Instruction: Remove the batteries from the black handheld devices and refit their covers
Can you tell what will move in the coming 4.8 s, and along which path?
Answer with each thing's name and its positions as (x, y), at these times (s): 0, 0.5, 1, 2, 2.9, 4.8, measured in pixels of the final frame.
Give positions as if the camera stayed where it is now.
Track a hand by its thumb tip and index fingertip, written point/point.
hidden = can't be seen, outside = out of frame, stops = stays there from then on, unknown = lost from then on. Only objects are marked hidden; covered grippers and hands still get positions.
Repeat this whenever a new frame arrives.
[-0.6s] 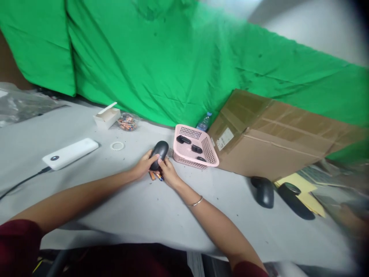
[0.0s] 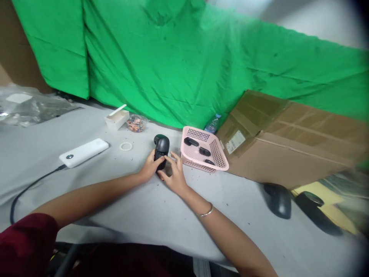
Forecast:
black handheld device: (161, 149) (166, 153) (163, 152) (165, 153) (164, 153) (166, 156)
left hand: (165, 156)/(163, 153) (164, 153)/(169, 154) (164, 153)/(167, 156) (166, 156)/(170, 158) (165, 155)/(170, 157) (166, 157)/(170, 160)

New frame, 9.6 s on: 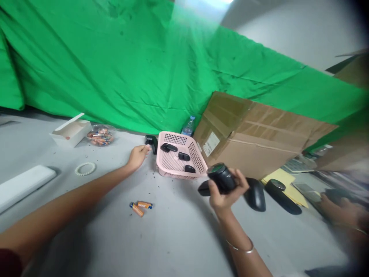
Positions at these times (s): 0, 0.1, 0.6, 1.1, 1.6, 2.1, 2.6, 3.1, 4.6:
black handheld device: (219, 179) (236, 173) (235, 183) (235, 193) stops
black handheld device: (152, 143) (152, 143) (147, 141) (122, 157) (123, 180) (131, 193) (133, 190) (132, 190) (127, 189)
orange and blue battery: (137, 209) (137, 209) (137, 209) (137, 209) (135, 204) (141, 198) (130, 204) (130, 202) (127, 195)
left hand: (150, 146)/(152, 152) (153, 143)/(153, 147) (149, 144)/(147, 142) (129, 165)/(140, 152) (126, 165)/(140, 173) (134, 176)/(148, 185) (135, 178)/(147, 188) (134, 178)/(147, 186) (127, 174)/(141, 181)
right hand: (210, 179)/(237, 169) (225, 171)/(249, 164) (230, 178)/(242, 175) (157, 200)/(155, 189) (136, 208)/(135, 204) (141, 204)/(142, 195) (129, 222)/(124, 217) (131, 214)/(128, 209) (144, 200)/(144, 195)

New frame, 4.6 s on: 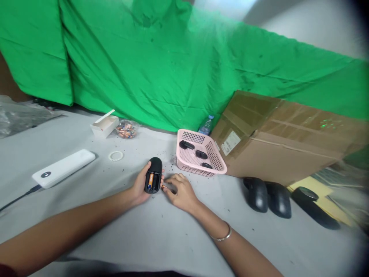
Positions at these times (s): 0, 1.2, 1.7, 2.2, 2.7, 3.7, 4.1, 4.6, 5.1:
black handheld device: (153, 174) (157, 176) (158, 176) (157, 175) (160, 173) (142, 168) (149, 175) (152, 178) (155, 182)
orange and blue battery: (150, 181) (155, 185) (154, 187) (155, 188) hidden hidden (137, 187) (138, 189) (143, 192)
orange and blue battery: hidden (160, 184) (158, 189) (158, 189) hidden hidden (141, 188) (141, 189) (145, 192)
left hand: (151, 163)/(163, 171) (158, 167)/(163, 179) (157, 167)/(164, 178) (155, 171)/(160, 182) (163, 181)/(161, 189) (139, 157)/(140, 176) (144, 163)/(158, 176) (149, 172)/(155, 184) (151, 173)/(160, 188)
right hand: (165, 188)/(165, 184) (161, 184)/(162, 180) (163, 183)/(161, 186) (162, 187)/(160, 188) (161, 196)/(157, 197) (161, 200)/(154, 199) (161, 198)/(156, 197) (167, 187)/(169, 184) (171, 184)/(173, 183)

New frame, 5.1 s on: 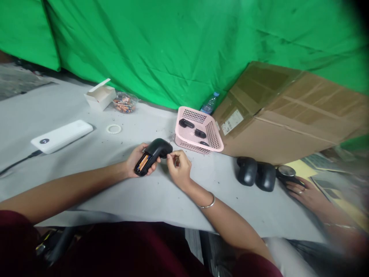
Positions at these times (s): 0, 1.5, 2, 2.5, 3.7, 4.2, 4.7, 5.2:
black handheld device: (153, 154) (153, 151) (152, 149) (147, 144) (157, 149) (157, 149) hidden hidden
orange and blue battery: (142, 162) (150, 161) (151, 158) (150, 155) hidden hidden (157, 158) (157, 158)
orange and blue battery: (144, 163) (154, 160) (155, 158) (153, 155) hidden hidden (168, 154) (162, 158)
left hand: (150, 146)/(158, 160) (150, 145)/(157, 152) (149, 144)/(159, 150) (143, 140)/(154, 144) (156, 161)/(162, 158) (156, 160)/(162, 155) unknown
right hand: (169, 156)/(170, 156) (151, 170)/(149, 166) (151, 173)/(147, 169) (158, 163)/(154, 158) (156, 167)/(159, 167) (156, 166)/(159, 167) (164, 156)/(166, 151) (176, 146)/(171, 145)

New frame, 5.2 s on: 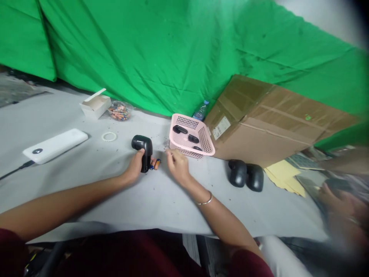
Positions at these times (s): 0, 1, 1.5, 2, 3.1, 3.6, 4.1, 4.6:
black battery cover: (197, 148) (178, 167) (175, 167) (153, 160) (149, 184) (147, 169) stops
right hand: (170, 151)/(166, 150) (175, 169)/(172, 156) (174, 172)/(168, 161) (153, 170)/(156, 150) (145, 194)/(146, 173) (145, 180)/(145, 164) stops

